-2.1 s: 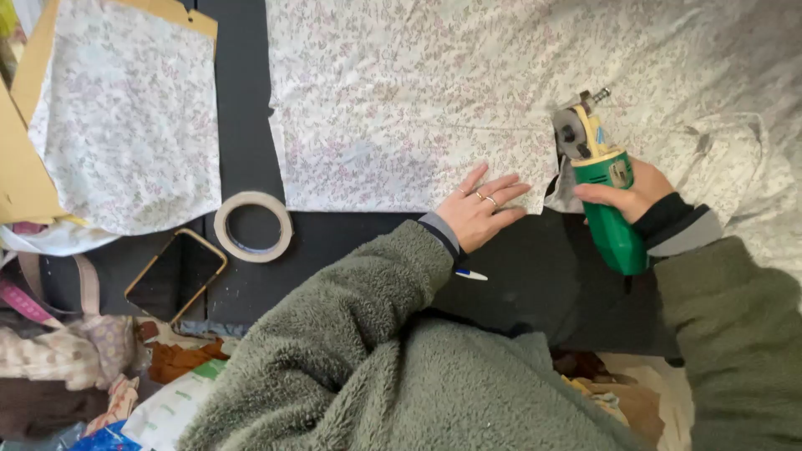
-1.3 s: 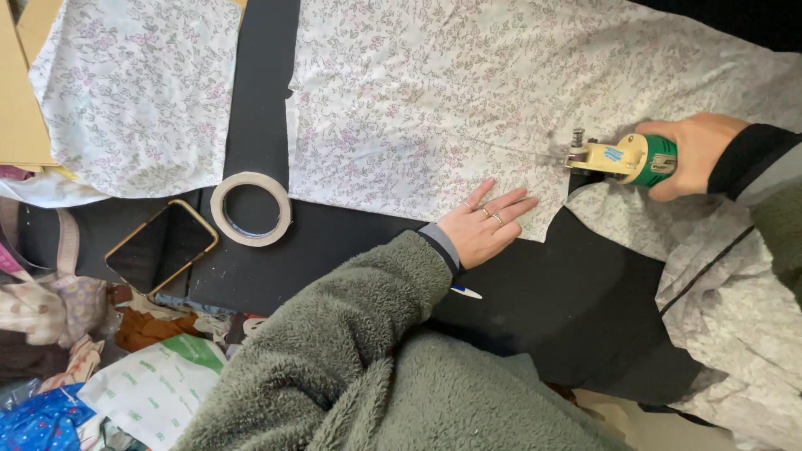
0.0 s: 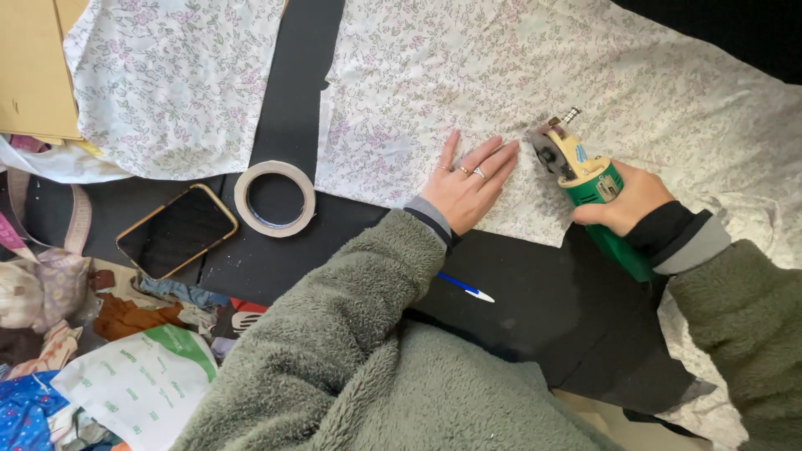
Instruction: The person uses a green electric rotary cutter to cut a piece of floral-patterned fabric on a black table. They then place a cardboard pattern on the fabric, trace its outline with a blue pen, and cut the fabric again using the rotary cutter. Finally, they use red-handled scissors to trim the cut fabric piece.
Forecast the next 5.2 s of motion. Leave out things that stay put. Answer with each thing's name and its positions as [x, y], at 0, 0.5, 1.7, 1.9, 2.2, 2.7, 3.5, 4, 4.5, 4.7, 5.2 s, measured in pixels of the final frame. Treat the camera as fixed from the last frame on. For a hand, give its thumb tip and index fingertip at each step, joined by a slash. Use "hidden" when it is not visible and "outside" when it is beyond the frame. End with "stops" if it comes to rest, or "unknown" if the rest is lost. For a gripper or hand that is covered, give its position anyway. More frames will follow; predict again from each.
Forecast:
green electric rotary cutter: [589, 183] [611, 148] [548, 110] [534, 106] [513, 98] [492, 81] [432, 58] [335, 54] [473, 249] [457, 271] [445, 257]
roll of masking tape: [274, 198] [274, 198] [274, 198] [274, 198] [274, 198] [274, 198] [274, 198] [274, 198] [277, 195] [305, 184] [340, 87]
left hand: [493, 186]/[513, 156] [491, 187]/[516, 156] [499, 188]/[522, 158] [498, 189]/[521, 158] [499, 186]/[523, 159] [500, 186]/[526, 157] [501, 188]/[527, 156] [492, 179]/[498, 159] [310, 209]/[311, 199] [341, 208]/[337, 207] [411, 181]/[410, 172]
right hand: [577, 217]/[584, 174] [625, 190]/[622, 131] [564, 154]/[558, 105] [549, 148]/[539, 101] [529, 142]/[519, 89] [508, 124]/[500, 77] [449, 105]/[444, 55] [357, 107]/[360, 37] [463, 264]/[463, 255] [444, 282]/[450, 256] [424, 262]/[441, 244]

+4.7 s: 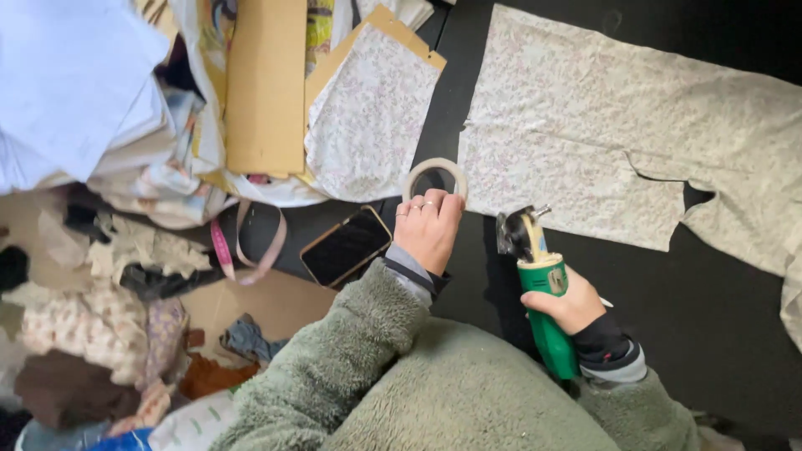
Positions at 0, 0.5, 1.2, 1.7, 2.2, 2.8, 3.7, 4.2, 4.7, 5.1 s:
green electric rotary cutter: [541, 286] [558, 243] [555, 228] [566, 198] [568, 168] [556, 216] [462, 273] [650, 294] [717, 271] [697, 274]
roll of masking tape: [435, 187] [412, 76] stops
thin floral fabric strip: hidden hidden hidden [521, 165] [520, 163] [427, 211] hidden hidden hidden hidden
thin floral fabric strip: hidden hidden hidden hidden hidden [504, 183] [477, 191] hidden hidden hidden
left hand: [457, 209]/[455, 206] [507, 200]/[507, 193] [505, 199]/[507, 195] [501, 198]/[503, 196] [501, 201]/[501, 200] [383, 231]/[380, 226] [459, 225]/[454, 187] [152, 198]/[116, 192] [454, 158]/[448, 153] [475, 114]/[458, 99]
right hand: [529, 293]/[533, 274] [512, 272]/[525, 263] [521, 256]/[529, 250] [528, 226]/[536, 223] [536, 196]/[540, 200] [557, 241]/[550, 231] [529, 275]/[526, 241] [656, 275]/[659, 265] [666, 273]/[717, 281] [647, 300]/[692, 312]

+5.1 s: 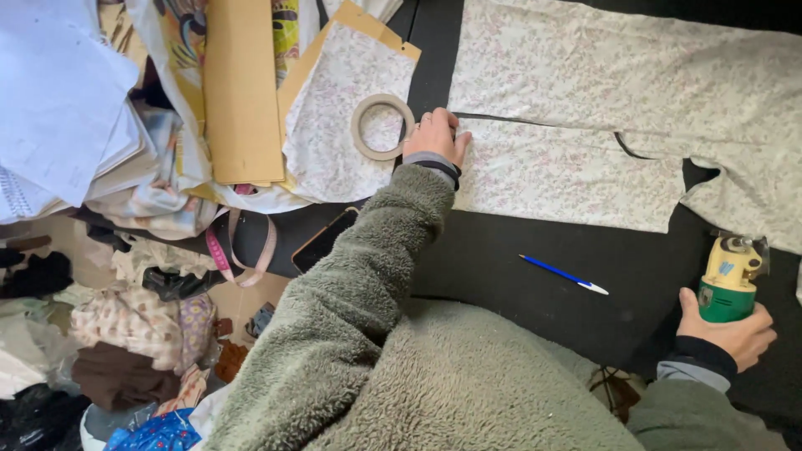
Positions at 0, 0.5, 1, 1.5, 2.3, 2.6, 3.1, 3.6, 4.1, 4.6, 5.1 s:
green electric rotary cutter: [729, 286] [722, 282] [730, 284] [797, 286] [797, 286] [797, 286] [797, 286] [797, 286] [797, 286] [769, 305] [695, 315]
wide cut floral fabric panel: [564, 173] [568, 167] [574, 164] [582, 166] [667, 72] [613, 161] [642, 164] [645, 119] stops
narrow folded floral fabric panel: hidden hidden hidden hidden hidden hidden hidden [585, 197] [570, 191] [557, 211] [550, 209]
left hand: [469, 137]/[450, 125] [463, 126]/[450, 119] [467, 124]/[456, 119] [511, 220]/[501, 213] [527, 34]/[515, 20] [469, 235]/[472, 224] [481, 183]/[478, 172] [494, 139]/[490, 129] [487, 212]/[484, 209] [498, 249]/[504, 234] [591, 280]/[617, 267]
right hand: [692, 306]/[747, 317] [682, 304]/[735, 314] [690, 305]/[744, 316] [672, 283]/[761, 282] [767, 127]/[773, 116] [705, 253]/[702, 248] [700, 232]/[710, 220] [698, 187]/[714, 179] [747, 298]/[782, 304] [708, 325]/[753, 327] [645, 345]/[663, 334]

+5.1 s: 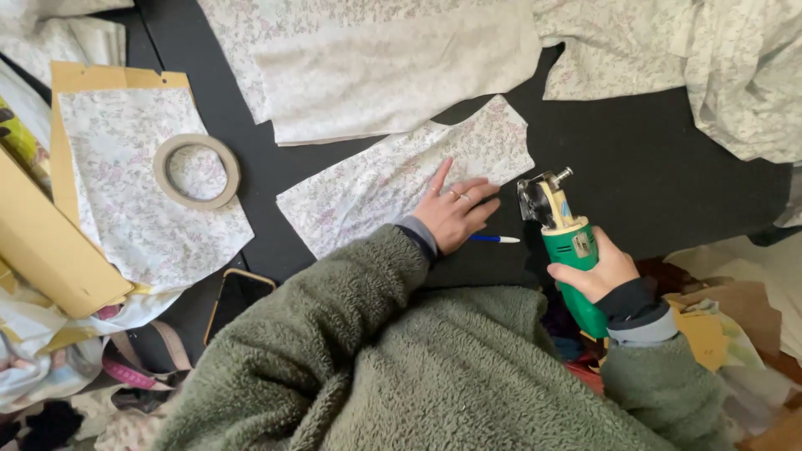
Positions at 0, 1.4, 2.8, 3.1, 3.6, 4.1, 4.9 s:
green electric rotary cutter: [568, 248] [555, 247] [539, 217] [540, 231] [539, 223] [542, 209] [618, 205]
left hand: [480, 228]/[497, 205] [488, 224]/[506, 191] [493, 216]/[505, 194] [495, 179]/[519, 154] [498, 176]/[522, 147] [493, 177]/[522, 146] [492, 172]/[517, 146]
right hand: [553, 270]/[569, 245] [540, 267]/[555, 235] [527, 220]/[537, 210] [527, 235]/[536, 225] [527, 221]/[535, 212] [530, 209]/[537, 202] [583, 224]/[616, 197]

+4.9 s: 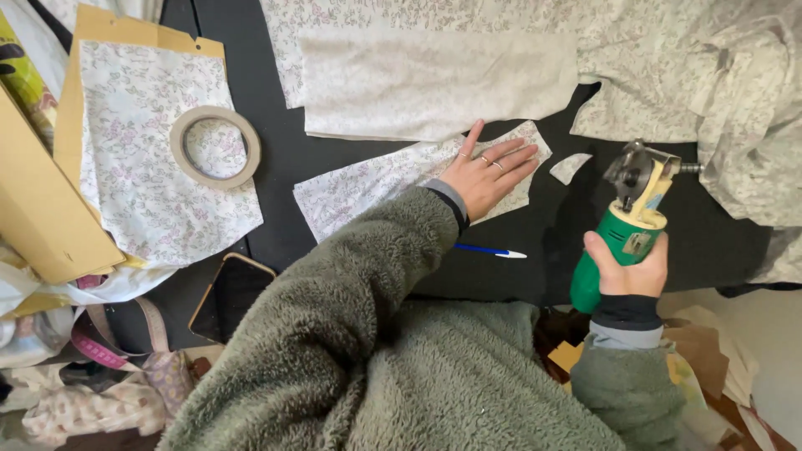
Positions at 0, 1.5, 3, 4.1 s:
green electric rotary cutter: [627, 225] [621, 256] stops
roll of masking tape: [214, 147] [214, 147] [264, 138] [386, 286]
blue pen with white cap: [486, 251] [486, 251] [496, 247] [422, 335]
wide cut floral fabric panel: [436, 83] [409, 257] [234, 380] [234, 380]
left hand: [507, 184]/[535, 161] [338, 281]/[345, 282] [257, 214]/[244, 194] [349, 335]/[353, 329]
right hand: [591, 241]/[622, 220] [558, 197]/[543, 192] [515, 264]/[523, 250] [354, 340]/[388, 312]

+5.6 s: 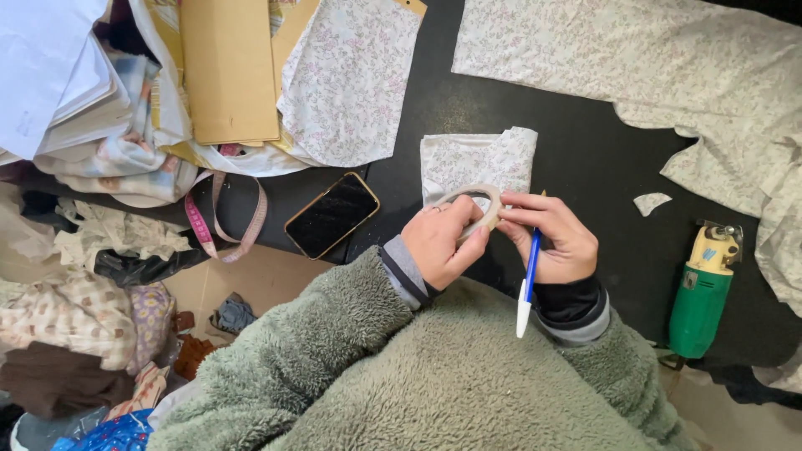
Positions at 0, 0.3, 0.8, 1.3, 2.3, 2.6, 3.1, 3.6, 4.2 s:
green electric rotary cutter: [704, 289] [704, 289] [704, 289] [704, 289] [704, 289] [704, 289] [704, 289] outside outside
roll of masking tape: [466, 210] [468, 212] [467, 211] [373, 133] stops
blue pen with white cap: [530, 266] [530, 261] [535, 257] [517, 243] [550, 186] [610, 251] [582, 245] [577, 224] [577, 224]
large floral fabric sheet: [658, 63] [658, 63] [658, 63] [658, 63] [658, 63] [658, 63] [658, 63] [658, 63] outside
wide cut floral fabric panel: [476, 167] [476, 167] [476, 167] [476, 167] [477, 169] [512, 183] outside hidden hidden
narrow folded floral fabric panel: [486, 163] [486, 163] [486, 163] [486, 163] [486, 165] [522, 178] outside hidden hidden
left hand: [486, 233]/[476, 223] [488, 234]/[478, 223] [487, 222]/[490, 200] [398, 144]/[400, 129] [432, 185]/[419, 165] [492, 194]/[468, 177] outside [657, 74]/[651, 63] [696, 124]/[680, 112]
right hand: [500, 222]/[508, 208] [502, 217]/[509, 206] [515, 206]/[518, 209] [492, 214]/[494, 207] [532, 172]/[557, 165] [592, 238]/[611, 239] [584, 249]/[603, 239] [683, 302]/[747, 308] [692, 256]/[698, 236]

